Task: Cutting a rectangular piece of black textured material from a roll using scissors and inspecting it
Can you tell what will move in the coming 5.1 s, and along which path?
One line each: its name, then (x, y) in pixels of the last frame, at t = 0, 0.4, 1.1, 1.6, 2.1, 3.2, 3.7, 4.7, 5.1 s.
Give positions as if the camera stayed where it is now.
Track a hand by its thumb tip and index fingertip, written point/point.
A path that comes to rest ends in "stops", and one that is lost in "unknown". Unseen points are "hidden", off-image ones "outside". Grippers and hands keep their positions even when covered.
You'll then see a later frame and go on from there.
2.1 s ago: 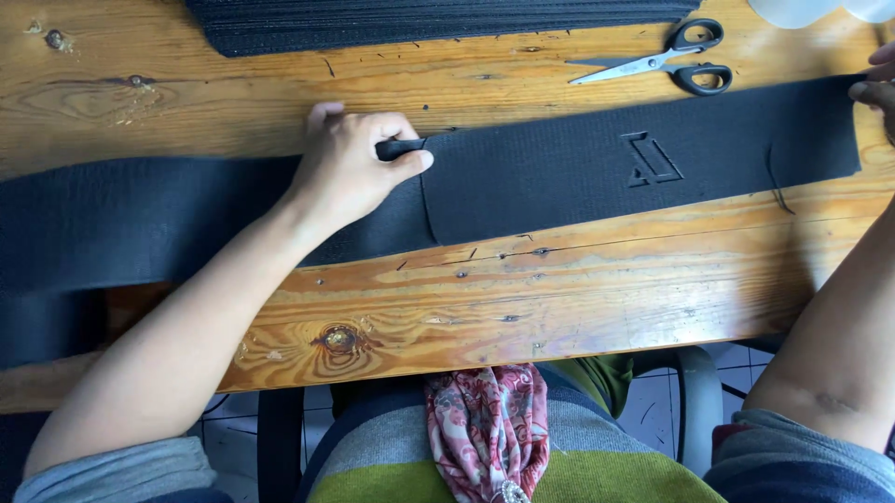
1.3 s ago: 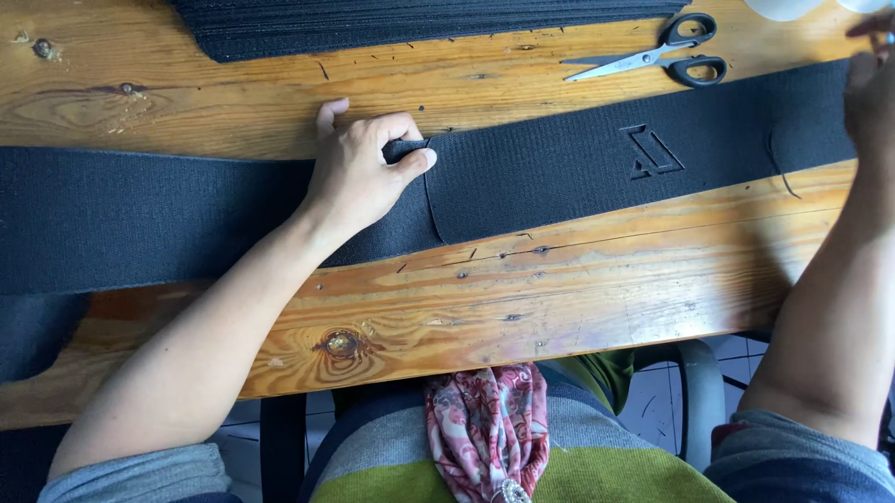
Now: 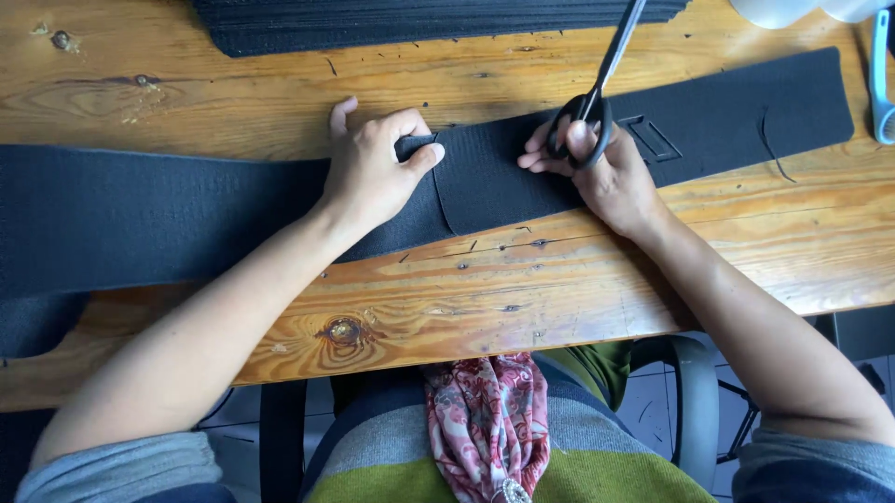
black-handled scissors: (598, 87) (588, 100) (581, 101) (592, 97) (599, 94) (566, 171) (539, 143) (512, 284) (498, 272)
left hand: (435, 151)/(427, 155) (433, 148)/(430, 141) (447, 151)/(440, 131) (453, 156)/(437, 149) (459, 147)/(448, 145) (456, 145)/(440, 146) (456, 144)/(446, 139) (454, 146)/(440, 145) (456, 146)/(443, 149)
right hand: (570, 126)/(552, 148) (554, 139)/(546, 155) (554, 142)/(537, 155) (560, 140)/(545, 153) (563, 139)/(547, 148) (579, 229)/(536, 243) (542, 189)/(516, 212) (537, 316)/(518, 363) (514, 296)/(495, 346)

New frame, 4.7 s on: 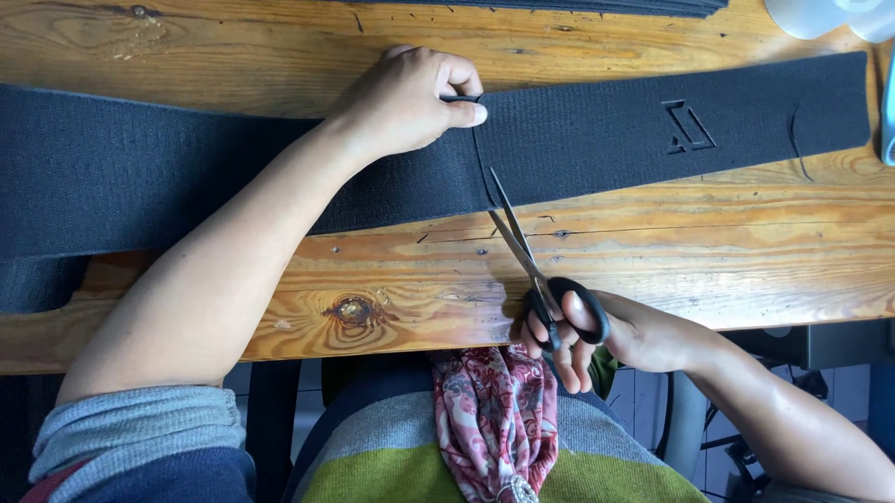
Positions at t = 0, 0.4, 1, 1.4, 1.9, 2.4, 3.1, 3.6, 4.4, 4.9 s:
black-handled scissors: (533, 268) (516, 254) stops
left hand: (484, 116)/(470, 115) (488, 116)/(474, 118) (491, 118)/(475, 121) (490, 116)/(473, 121) (493, 116)/(474, 123) (493, 114)/(471, 122) (500, 120)/(482, 127) stops
right hand: (576, 303)/(538, 350) (551, 280)/(513, 331) (554, 280)/(516, 327) (554, 281)/(516, 317) (557, 284)/(521, 318) (555, 285)/(521, 319) (558, 284)/(519, 318) (553, 284)/(520, 318) (553, 276)/(519, 314) (548, 279)/(520, 319)

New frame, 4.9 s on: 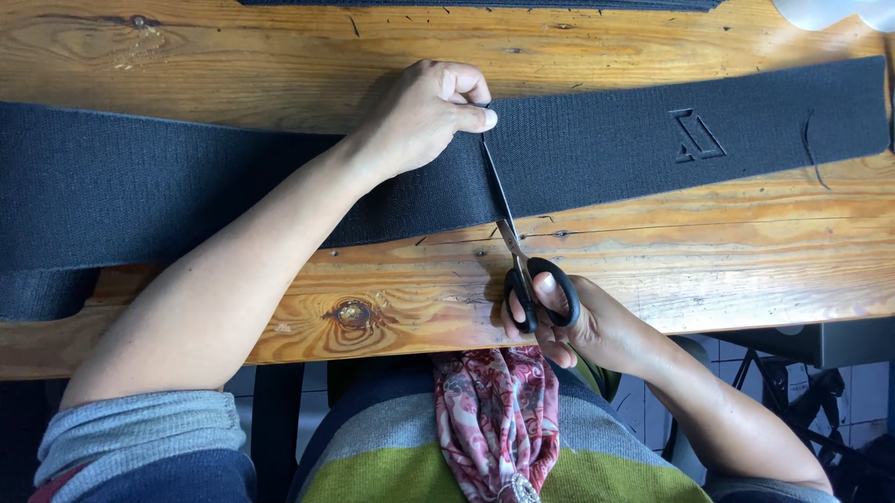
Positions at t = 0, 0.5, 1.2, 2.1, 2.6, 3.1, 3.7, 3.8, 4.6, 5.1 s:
black-handled scissors: (516, 250) (517, 245) (515, 246) (516, 242) (511, 238) (511, 235) (512, 231) stops
left hand: (499, 121)/(476, 131) (501, 118)/(473, 127) (501, 117)/(469, 124) (505, 117)/(473, 128) (504, 115)/(475, 129) (504, 116)/(475, 130) (509, 117)/(484, 130) (508, 121)/(486, 130) (505, 119)/(487, 115) (509, 114)/(493, 112)
right hand: (545, 281)/(520, 320) (546, 274)/(519, 313) (542, 275)/(517, 315) (540, 266)/(516, 310) (534, 263)/(510, 306) (532, 262)/(508, 306) (524, 262)/(509, 304) (523, 262)/(509, 305) (525, 258)/(508, 303) (531, 254)/(505, 299)

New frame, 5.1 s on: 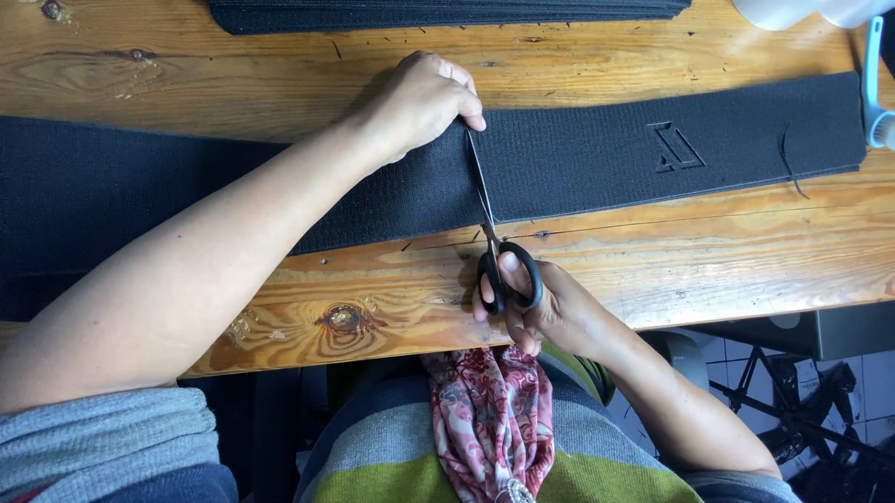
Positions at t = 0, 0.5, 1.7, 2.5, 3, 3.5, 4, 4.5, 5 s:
black-handled scissors: (489, 228) (486, 223) (486, 219) (487, 217) (483, 214) (485, 213) (484, 211) stops
right hand: (507, 254)/(488, 299) (503, 250)/(483, 295) (500, 245)/(482, 288) (501, 240)/(480, 286) (492, 243)/(477, 286) (495, 243)/(480, 285) (491, 236)/(481, 280) (494, 235)/(483, 277) (487, 233)/(481, 273)

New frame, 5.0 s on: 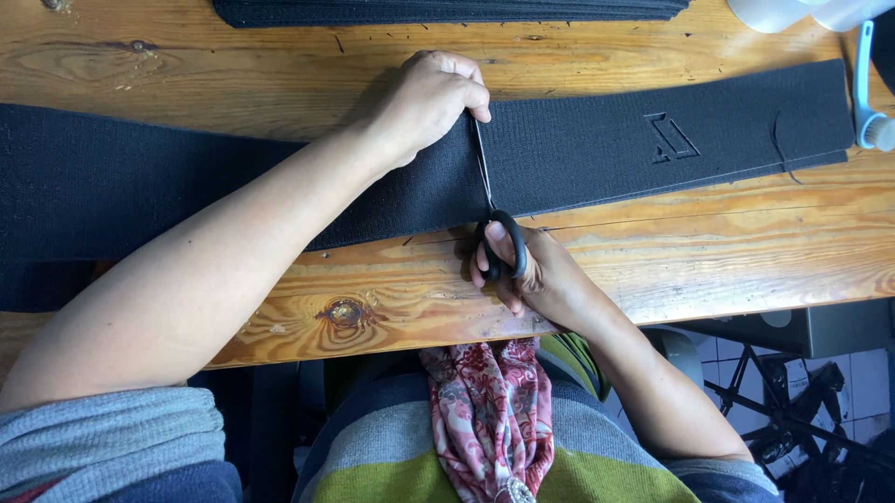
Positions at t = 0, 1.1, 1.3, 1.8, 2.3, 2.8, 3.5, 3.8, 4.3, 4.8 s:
left hand: (487, 114)/(476, 117) (485, 113)/(485, 119) (489, 113)/(492, 120) (487, 109)/(485, 117) (487, 110)/(483, 117) (489, 112)/(485, 120) (491, 112)/(487, 116) (467, 103)/(455, 103) (466, 120)/(461, 131) (467, 121)/(463, 132)

